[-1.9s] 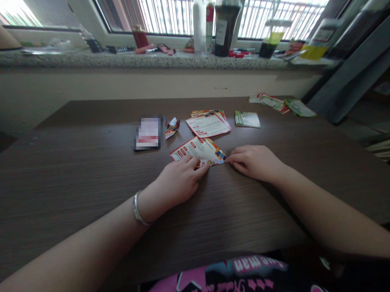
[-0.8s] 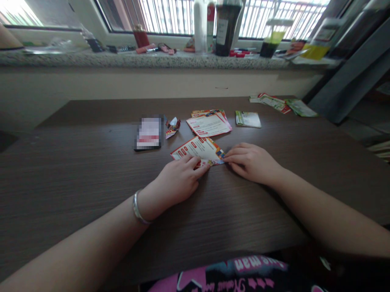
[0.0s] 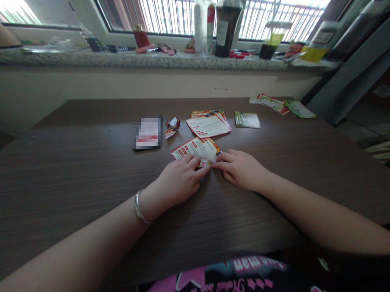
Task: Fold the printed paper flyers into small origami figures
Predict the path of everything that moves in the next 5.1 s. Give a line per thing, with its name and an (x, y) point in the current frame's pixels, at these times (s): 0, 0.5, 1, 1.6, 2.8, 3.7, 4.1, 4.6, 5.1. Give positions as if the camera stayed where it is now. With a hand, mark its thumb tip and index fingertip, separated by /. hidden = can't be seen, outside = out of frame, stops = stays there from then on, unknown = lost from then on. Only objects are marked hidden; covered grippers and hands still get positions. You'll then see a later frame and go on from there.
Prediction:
colorful printed paper flyer: (199, 150) (203, 150) (203, 152) (203, 154) (204, 154) (204, 158) (205, 158) (209, 169) (206, 174)
left hand: (200, 179)/(211, 166) (200, 178)/(212, 166) (195, 175)/(204, 167) (186, 172)/(188, 174) (189, 172)/(205, 171) (178, 168)/(189, 176) (178, 169)/(185, 177) (192, 171)/(200, 169) (198, 178)/(200, 172)
right hand: (222, 171)/(212, 168) (221, 171)/(217, 170) (223, 172)/(217, 170) (224, 172)/(217, 170) (228, 169)/(221, 169) (237, 166)/(233, 171) (240, 164)/(238, 172) (233, 160)/(222, 158) (227, 167)/(218, 165)

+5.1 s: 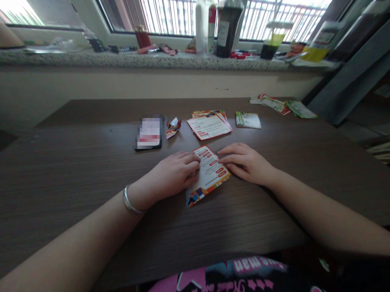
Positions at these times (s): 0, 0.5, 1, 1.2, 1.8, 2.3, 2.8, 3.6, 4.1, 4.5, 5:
colorful printed paper flyer: (207, 174) (212, 174) (213, 167) (213, 165) (215, 159) (218, 156) (223, 156) (228, 159) stops
left hand: (198, 177)/(201, 171) (200, 185)/(207, 168) (201, 178)/(203, 169) (204, 187)/(207, 168) (202, 173)/(204, 165) (202, 173)/(208, 166) (201, 178)/(209, 169) (199, 180)/(213, 168) (202, 179)/(213, 169) (203, 187)/(214, 174) (204, 187)/(216, 174)
right hand: (228, 167)/(219, 164) (226, 170)/(216, 168) (225, 175)/(215, 171) (225, 173)/(216, 169) (225, 182)/(215, 168) (226, 174)/(220, 173) (228, 166)/(225, 167) (230, 160)/(233, 163) (229, 160)/(232, 162) (234, 160)/(235, 160) (229, 164)/(232, 161)

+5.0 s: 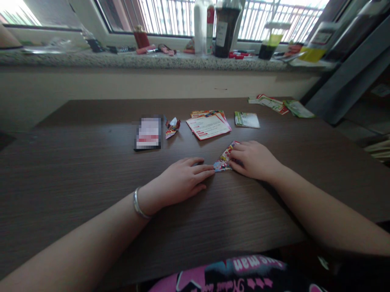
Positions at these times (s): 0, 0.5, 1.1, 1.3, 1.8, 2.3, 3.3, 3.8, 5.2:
colorful printed paper flyer: (228, 159) (234, 158) (234, 158) (234, 158) (234, 158) (233, 158) (221, 148) stops
left hand: (204, 185)/(216, 172) (206, 185)/(217, 171) (206, 182)/(218, 173) (207, 180)/(217, 173) (206, 176)/(216, 173) stops
right hand: (228, 163)/(231, 160) (220, 165)/(225, 166) (220, 165)/(224, 166) (220, 165)/(224, 165) (220, 165)/(224, 165) (221, 165)/(225, 166) (219, 168)/(216, 167) (220, 169)/(212, 166) (227, 162)/(223, 163)

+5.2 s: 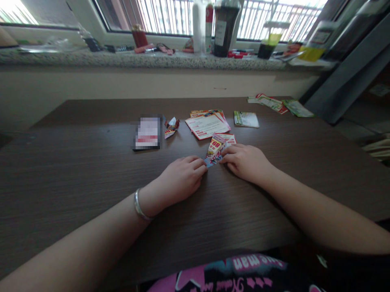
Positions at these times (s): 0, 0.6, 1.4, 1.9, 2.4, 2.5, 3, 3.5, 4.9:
colorful printed paper flyer: (219, 148) (220, 150) (221, 151) (218, 158) (213, 165) (214, 165) (211, 166) (210, 164) (211, 169)
left hand: (202, 176)/(208, 172) (200, 178)/(204, 176) (197, 177)/(205, 175) (202, 179)/(206, 177) (205, 191)/(213, 167) (207, 193)/(214, 169) (207, 186)/(209, 162) (205, 182)/(206, 159) (197, 160)/(201, 149)
right hand: (226, 162)/(222, 163) (240, 153)/(236, 157) (244, 152)/(240, 155) (235, 152)/(234, 150) (225, 161)/(219, 153) (224, 162)/(218, 153) (222, 164)/(216, 153) (225, 162)/(222, 164) (223, 171)/(213, 160)

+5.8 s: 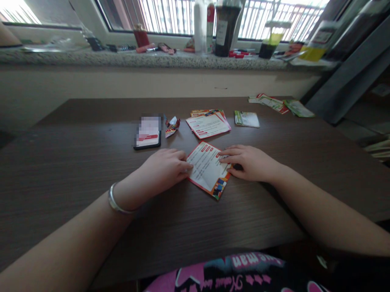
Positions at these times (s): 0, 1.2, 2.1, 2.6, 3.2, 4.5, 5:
colorful printed paper flyer: (209, 169) (208, 156) (206, 157) (205, 157) (205, 154) (203, 159) (203, 159)
left hand: (190, 173)/(188, 174) (181, 172)/(182, 169) (193, 160)/(180, 164) (189, 160)/(182, 159) (190, 160)/(188, 155) (198, 177)/(197, 175) (195, 176)/(201, 175)
right hand: (229, 170)/(218, 164) (236, 160)/(233, 163) (220, 158)/(227, 159) (222, 159)/(224, 156) (223, 158)/(224, 157) (220, 177)/(217, 177) (221, 174)/(220, 175)

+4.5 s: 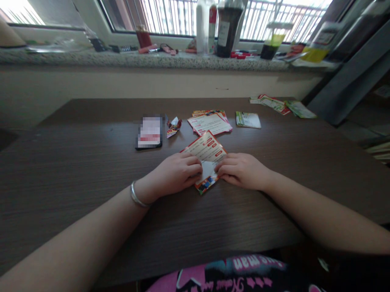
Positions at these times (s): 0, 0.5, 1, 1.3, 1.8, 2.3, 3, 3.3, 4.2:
colorful printed paper flyer: (206, 160) (206, 160) (205, 155) (204, 154) (204, 154) (202, 156) (202, 157) (202, 157) (204, 151)
left hand: (202, 178)/(200, 175) (199, 176)/(204, 175) (203, 184)/(203, 179) (209, 181)/(202, 180) (201, 164)/(197, 171) (196, 165)/(192, 169) (196, 164)/(193, 166) (195, 164)/(191, 166) (198, 170)/(202, 166)
right hand: (222, 177)/(220, 178) (224, 174)/(222, 175) (225, 173)/(224, 174) (224, 171)/(223, 173) (220, 168)/(219, 167) (219, 170)/(215, 169) (219, 168)/(213, 167) (220, 170)/(208, 166) (222, 166)/(214, 163)

